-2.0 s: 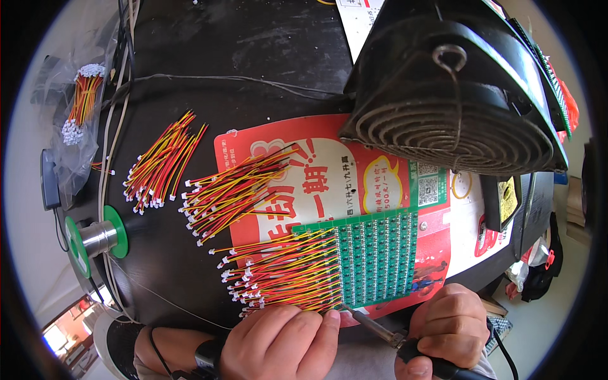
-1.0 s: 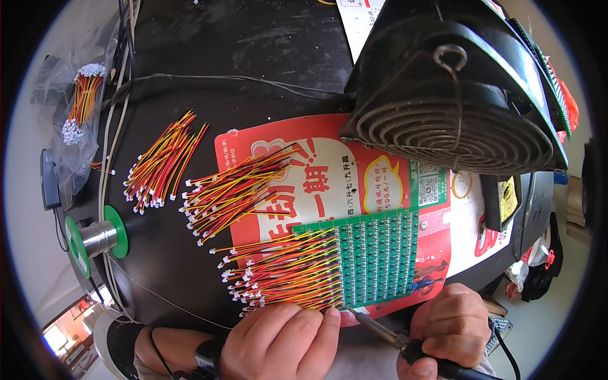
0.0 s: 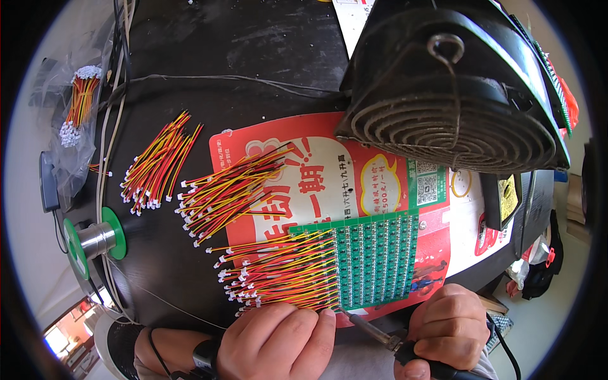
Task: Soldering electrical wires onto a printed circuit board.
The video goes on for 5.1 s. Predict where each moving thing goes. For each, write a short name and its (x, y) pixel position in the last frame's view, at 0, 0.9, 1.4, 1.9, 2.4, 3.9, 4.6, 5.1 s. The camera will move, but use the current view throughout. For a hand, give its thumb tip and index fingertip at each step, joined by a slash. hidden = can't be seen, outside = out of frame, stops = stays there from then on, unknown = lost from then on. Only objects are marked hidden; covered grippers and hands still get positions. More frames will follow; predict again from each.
black-handled soldering iron: (407, 351) (409, 351) (400, 349) (406, 351) (409, 351) (428, 342) (431, 334) (513, 328)
red and yellow connector wire: (309, 309) (307, 308) (298, 308) (306, 312) (311, 312) (300, 324) stops
left hand: (319, 324)/(321, 314) (321, 328)/(321, 313) (312, 327)/(310, 310) (321, 329)/(320, 316) (327, 328)/(326, 316) outside outside unknown
right hand: (396, 365)/(418, 347) (408, 364)/(428, 348) (397, 365)/(421, 346) (403, 363)/(424, 346) (406, 365)/(430, 348) (418, 373)/(447, 336) (415, 339)/(448, 324) (486, 341)/(522, 322)

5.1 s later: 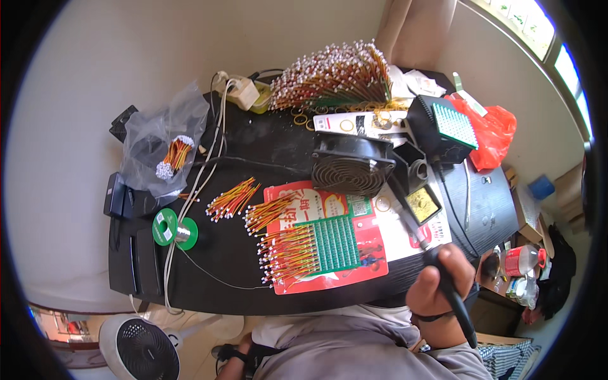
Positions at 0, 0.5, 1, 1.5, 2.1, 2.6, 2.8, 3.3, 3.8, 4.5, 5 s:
black-handled soldering iron: (433, 258) (463, 208) (459, 210) (470, 216) (479, 218) (482, 218) (482, 219) (482, 218) (480, 216) (481, 215) (486, 219)
thin solder wire strand: (215, 278) (215, 278) (215, 278) (215, 278) (215, 278) (215, 278) (215, 278) (215, 278) (215, 278) (180, 287) (182, 277)
right hand: (415, 272)/(436, 251) (446, 214)/(451, 199) (428, 231)/(459, 207) (437, 216)/(469, 208) (445, 224)/(482, 213) (455, 217)/(491, 209) (459, 215)/(492, 209) (460, 213)/(490, 207) (454, 213)/(486, 205) (449, 221)/(490, 201) (452, 225)/(494, 208)

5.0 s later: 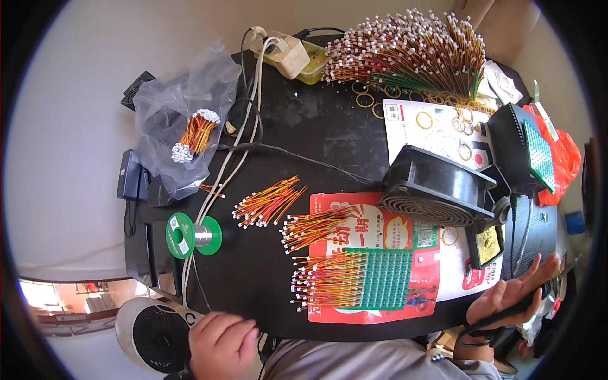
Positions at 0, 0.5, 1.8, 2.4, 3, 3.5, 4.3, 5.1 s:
black-handled soldering iron: (539, 293) (538, 290) (446, 310) (440, 309) (458, 303) (531, 291) (449, 311) (459, 308)
thin solder wire strand: (202, 290) (206, 277) stops
red and yellow connector wires: hidden hidden (314, 223) (314, 220) (365, 298) (356, 298) (362, 279) (365, 279)
left hand: (251, 325)/(250, 317) (307, 249)/(315, 222) (294, 238)/(301, 225) (283, 235)/(298, 227) (340, 290)/(357, 282) (341, 298)/(348, 290) (346, 274)/(356, 268) (349, 273)/(361, 264)
right hand: (508, 283)/(549, 283) (506, 281)/(539, 290) (405, 312)/(424, 309) (403, 311)/(413, 310) (405, 336)/(438, 309) (518, 318)/(538, 290) (451, 330)/(465, 298) (471, 338)/(473, 299)

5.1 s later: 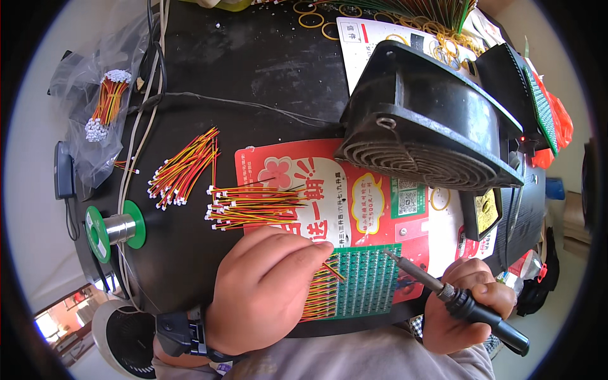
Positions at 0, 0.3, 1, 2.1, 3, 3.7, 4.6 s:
black-handled soldering iron: (462, 304) (461, 305) (466, 310) (441, 312) (417, 305) (409, 305) (412, 307)
red and yellow connector wires: (329, 268) (324, 272) (320, 283) (337, 274) (324, 265) stops
left hand: (304, 260)/(320, 248) (297, 270)/(315, 251) (295, 269)/(310, 258) (308, 277)/(326, 265) (311, 285)/(326, 268) (313, 283)/(324, 266) (316, 285)/(335, 265)
right hand: (478, 347)/(478, 290) (480, 346)/(479, 290) (476, 338)/(484, 296) (453, 333)/(461, 296) (401, 323)/(434, 291) (391, 323)/(429, 293) (385, 329)/(432, 299)

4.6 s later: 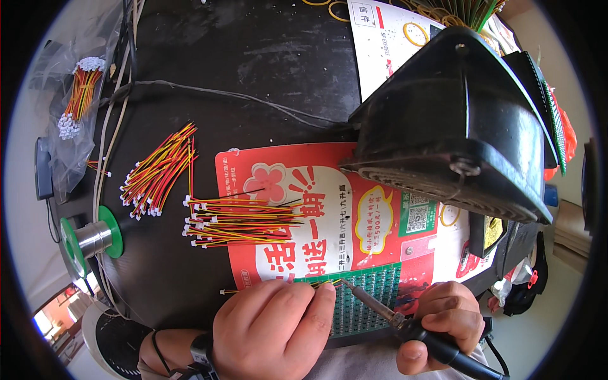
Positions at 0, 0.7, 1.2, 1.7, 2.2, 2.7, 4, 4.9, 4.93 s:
black-handled soldering iron: (410, 329) (420, 331) (415, 326) (420, 330) (425, 332) (415, 326) (427, 330) stops
red and yellow connector wires: (317, 284) (315, 282) (307, 283) stops
left hand: (308, 303)/(329, 285) (305, 306)/(325, 287) (313, 299)/(328, 290) (314, 298)/(326, 287) (316, 300)/(328, 288) (309, 299)/(324, 287) (303, 298)/(317, 292) (200, 253)/(191, 260) (201, 253)/(192, 260)
right hand: (382, 352)/(431, 321) (407, 356)/(444, 317) (402, 346)/(437, 312) unknown

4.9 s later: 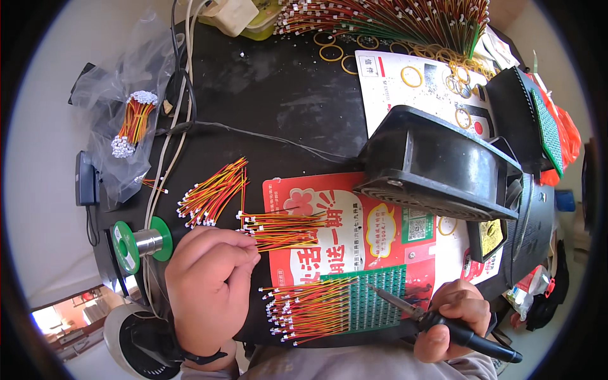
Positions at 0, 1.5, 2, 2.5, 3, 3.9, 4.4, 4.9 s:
black-handled soldering iron: (429, 322) (425, 321) (417, 320) (413, 320) (425, 323) (413, 320) stops
red and yellow connector wires: (279, 247) (352, 299) (342, 286) (340, 287) stops
left hand: (248, 254)/(242, 257) (342, 303)/(350, 296) (331, 301)/(345, 289) (328, 303)/(342, 289) unknown
right hand: (425, 335)/(448, 309) (415, 335)/(441, 308) (406, 331)/(435, 308) (401, 331)/(431, 309) (413, 341)/(441, 313) (407, 334)/(430, 309) (414, 336)/(439, 308) (409, 336)/(434, 308)

